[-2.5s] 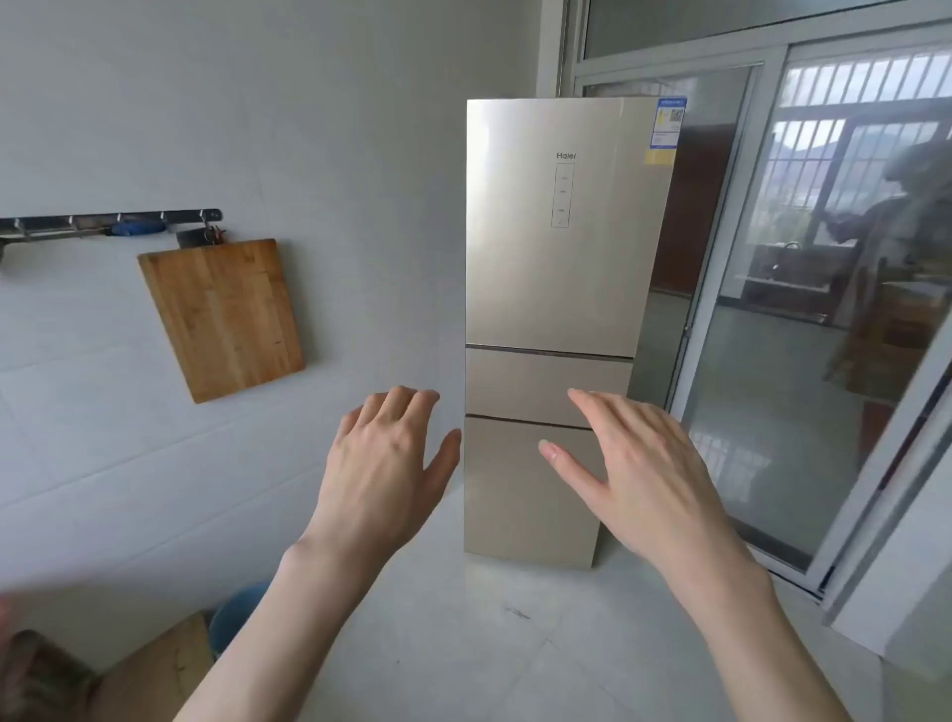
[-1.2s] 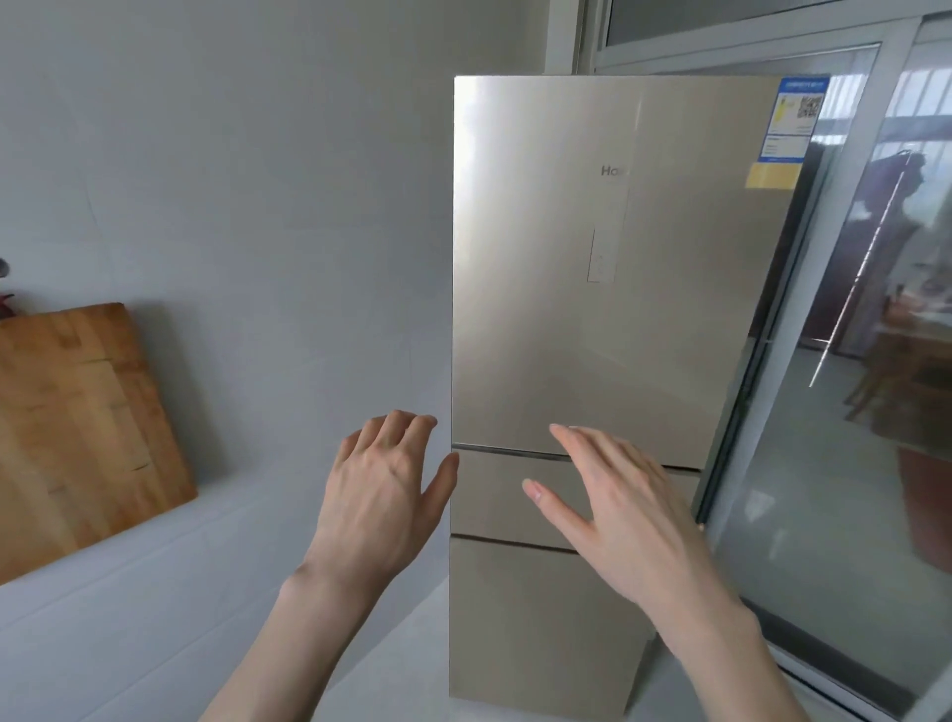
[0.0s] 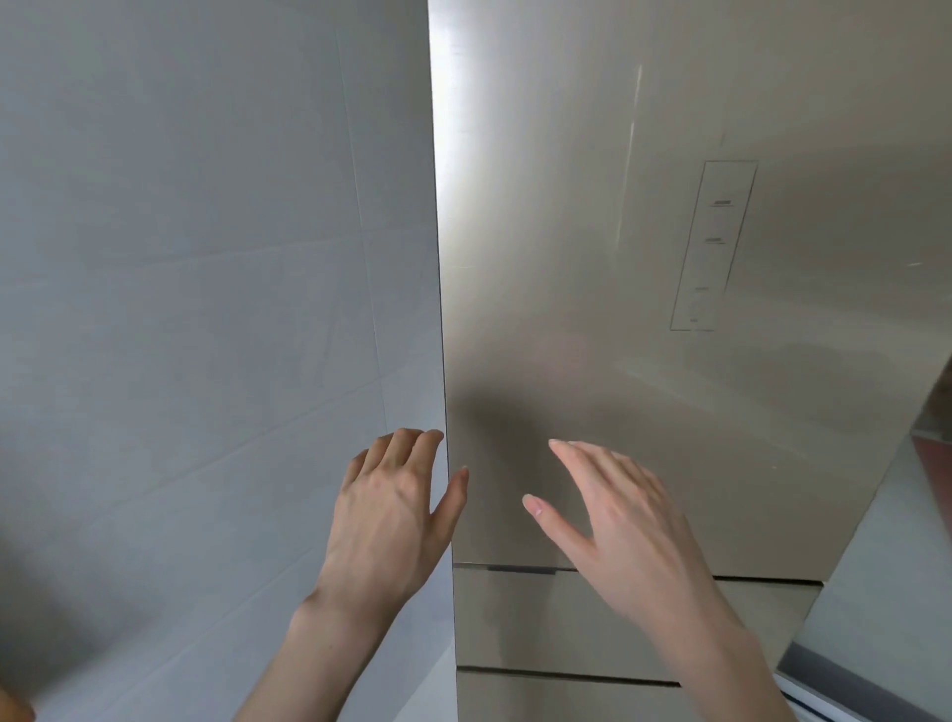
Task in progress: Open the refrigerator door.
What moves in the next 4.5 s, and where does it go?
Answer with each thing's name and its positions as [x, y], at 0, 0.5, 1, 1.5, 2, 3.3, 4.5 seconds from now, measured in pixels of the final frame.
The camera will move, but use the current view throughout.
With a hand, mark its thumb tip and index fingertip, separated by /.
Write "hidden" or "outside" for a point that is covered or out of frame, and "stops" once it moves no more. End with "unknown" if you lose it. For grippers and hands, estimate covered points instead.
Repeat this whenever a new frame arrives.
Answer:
champagne upper refrigerator door: [684, 268] [684, 268] [662, 291] [672, 290] [694, 299] outside outside
left hand: [455, 470]/[434, 448] [476, 376]/[433, 330] [519, 370]/[444, 301] [516, 393]/[438, 305] [517, 469]/[433, 353] outside outside
right hand: [537, 497]/[559, 451] [543, 409]/[554, 359] [551, 399]/[565, 340] [550, 410]/[571, 344] [552, 474]/[594, 389] unknown

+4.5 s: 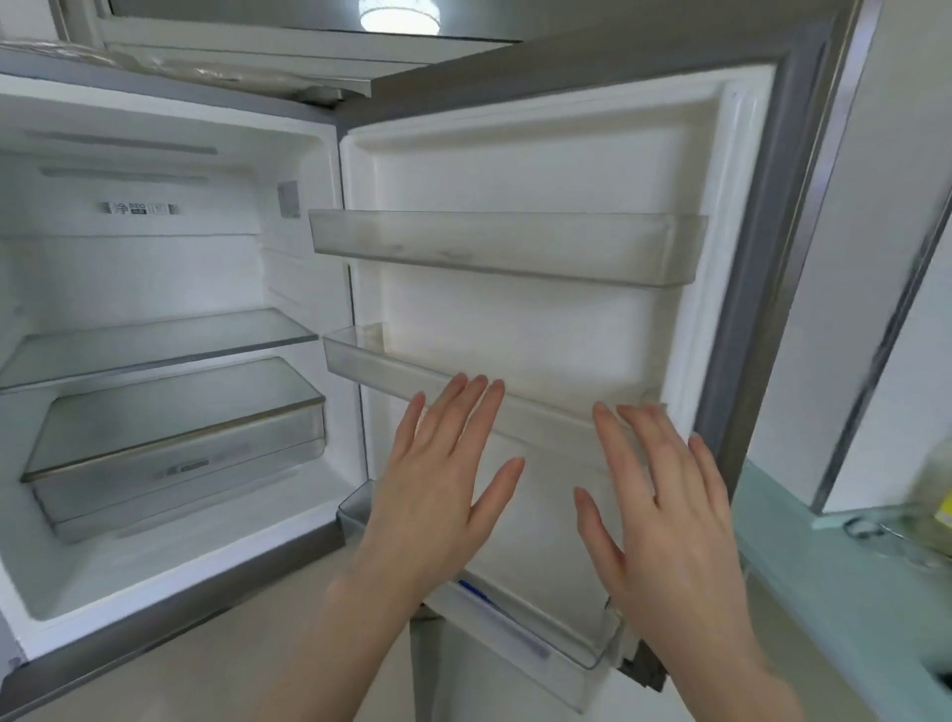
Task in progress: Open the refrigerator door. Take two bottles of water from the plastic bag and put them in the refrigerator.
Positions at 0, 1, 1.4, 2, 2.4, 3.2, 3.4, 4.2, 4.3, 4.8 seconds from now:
champagne upper refrigerator door: [543, 350] [495, 327] [495, 327] [495, 327] hidden hidden hidden hidden hidden hidden
left hand: [513, 453]/[492, 385] [593, 491]/[583, 427] outside/[839, 699] unknown
right hand: [594, 488]/[611, 412] [639, 515]/[697, 450] outside unknown

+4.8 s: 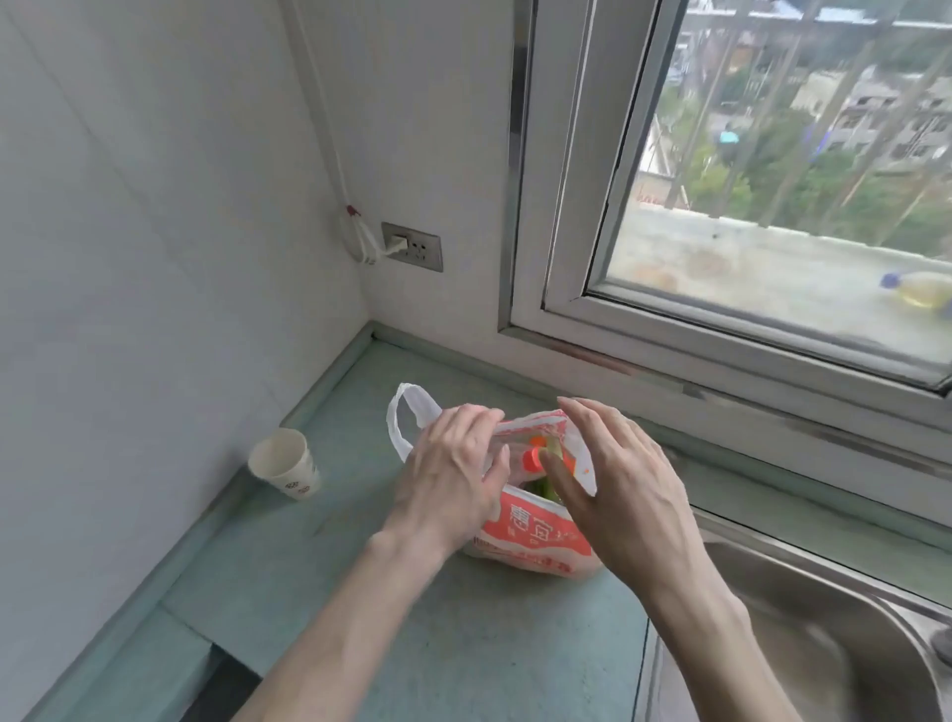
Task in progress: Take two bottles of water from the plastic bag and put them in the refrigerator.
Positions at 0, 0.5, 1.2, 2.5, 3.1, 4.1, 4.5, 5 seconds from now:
red-capped water bottle: [527, 470] [528, 467] [481, 466] [446, 482] [530, 519] hidden hidden hidden
red-capped water bottle: hidden hidden [512, 452] [487, 469] [667, 554] hidden hidden hidden
left hand: [502, 448]/[497, 420] [527, 475]/[537, 438] [480, 452]/[485, 435] [469, 449]/[451, 448] [573, 448]/[563, 455] unknown
right hand: [547, 456]/[563, 405] [545, 482]/[544, 444] [534, 456]/[530, 448] [485, 441]/[519, 450] [746, 459]/[733, 442] unknown

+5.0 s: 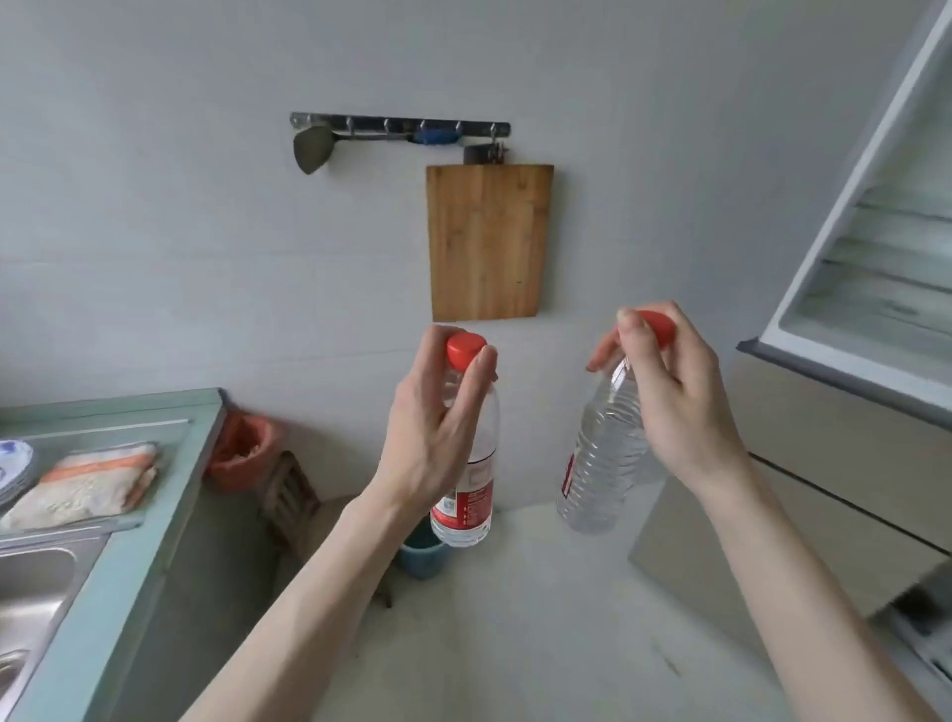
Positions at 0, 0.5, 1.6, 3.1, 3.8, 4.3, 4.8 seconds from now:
red-capped water bottle: [466, 447] [621, 354] [842, 307] outside [950, 163] stops
red-capped water bottle: [611, 435] [737, 360] outside outside outside outside outside
left hand: [488, 348]/[483, 362] [660, 254]/[654, 272] [900, 220]/[895, 236] outside outside outside outside
right hand: [625, 314]/[612, 346] [769, 259]/[751, 283] outside outside outside outside outside

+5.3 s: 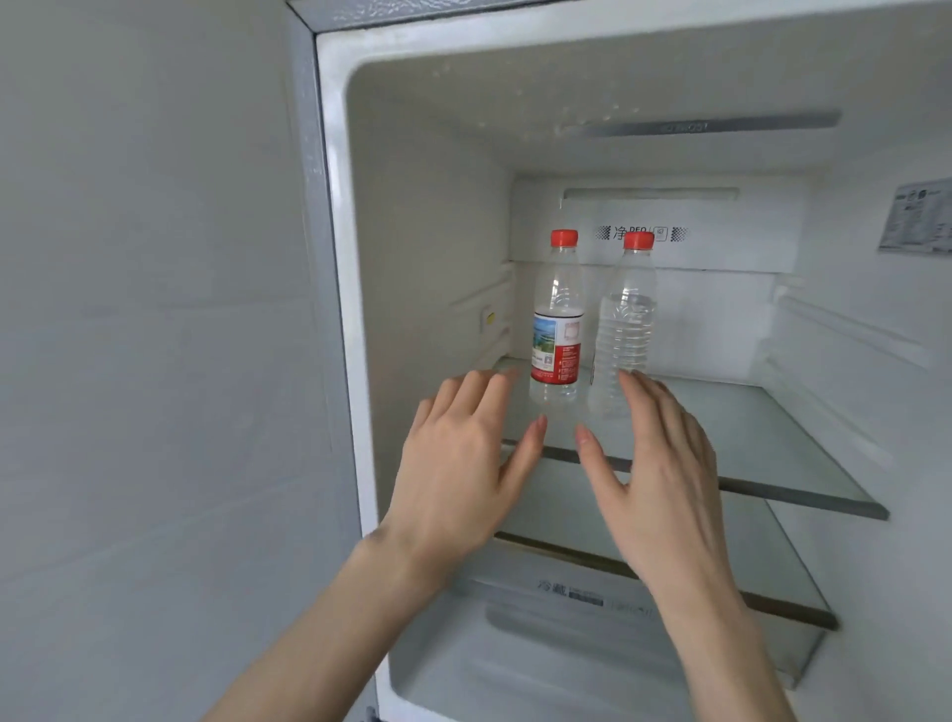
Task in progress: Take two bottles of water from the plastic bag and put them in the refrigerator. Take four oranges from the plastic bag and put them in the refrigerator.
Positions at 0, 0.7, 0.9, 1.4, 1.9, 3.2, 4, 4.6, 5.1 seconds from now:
left hand: [534, 417]/[513, 384] outside unknown
right hand: [588, 426]/[626, 378] outside unknown

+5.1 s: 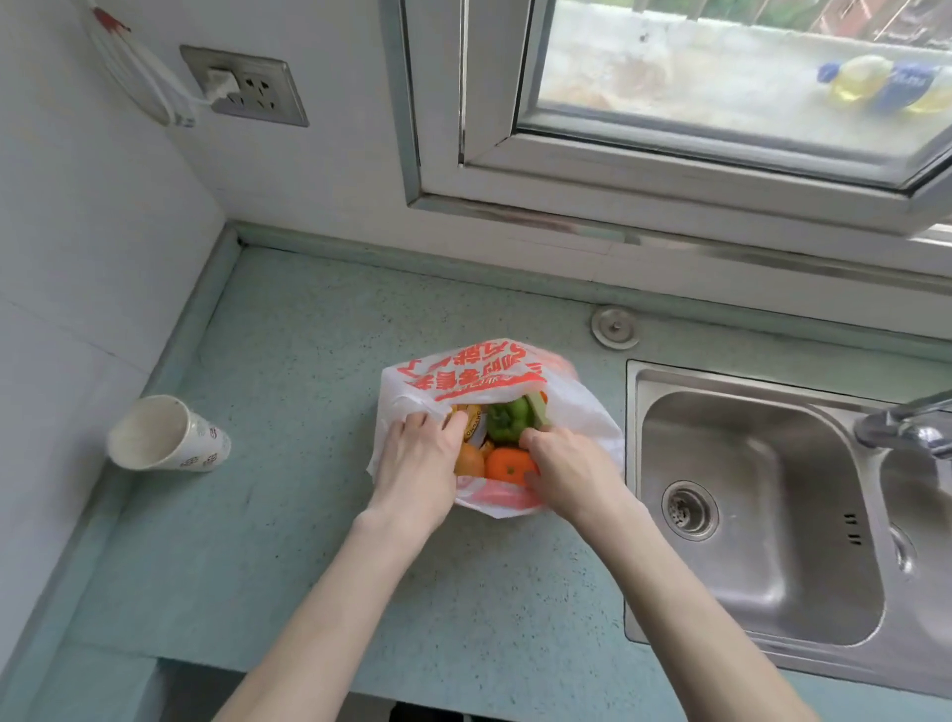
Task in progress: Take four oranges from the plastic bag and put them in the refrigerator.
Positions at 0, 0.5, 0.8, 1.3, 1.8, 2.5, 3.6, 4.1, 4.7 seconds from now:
small orange: [509, 466] [523, 466] [533, 474] [533, 468] [512, 462] [727, 572] hidden hidden hidden
larger orange: hidden [565, 452] [564, 445] [572, 442] [612, 444] outside hidden hidden hidden
left hand: [445, 462]/[454, 426] [515, 464]/[511, 445] [539, 480]/[515, 462] [545, 486]/[524, 437] [549, 479]/[518, 429] [768, 689]/[772, 554] unknown
right hand: [544, 465]/[535, 457] [582, 457]/[578, 440] [570, 468]/[578, 429] [570, 472]/[591, 418] [576, 485]/[620, 405] outside unknown

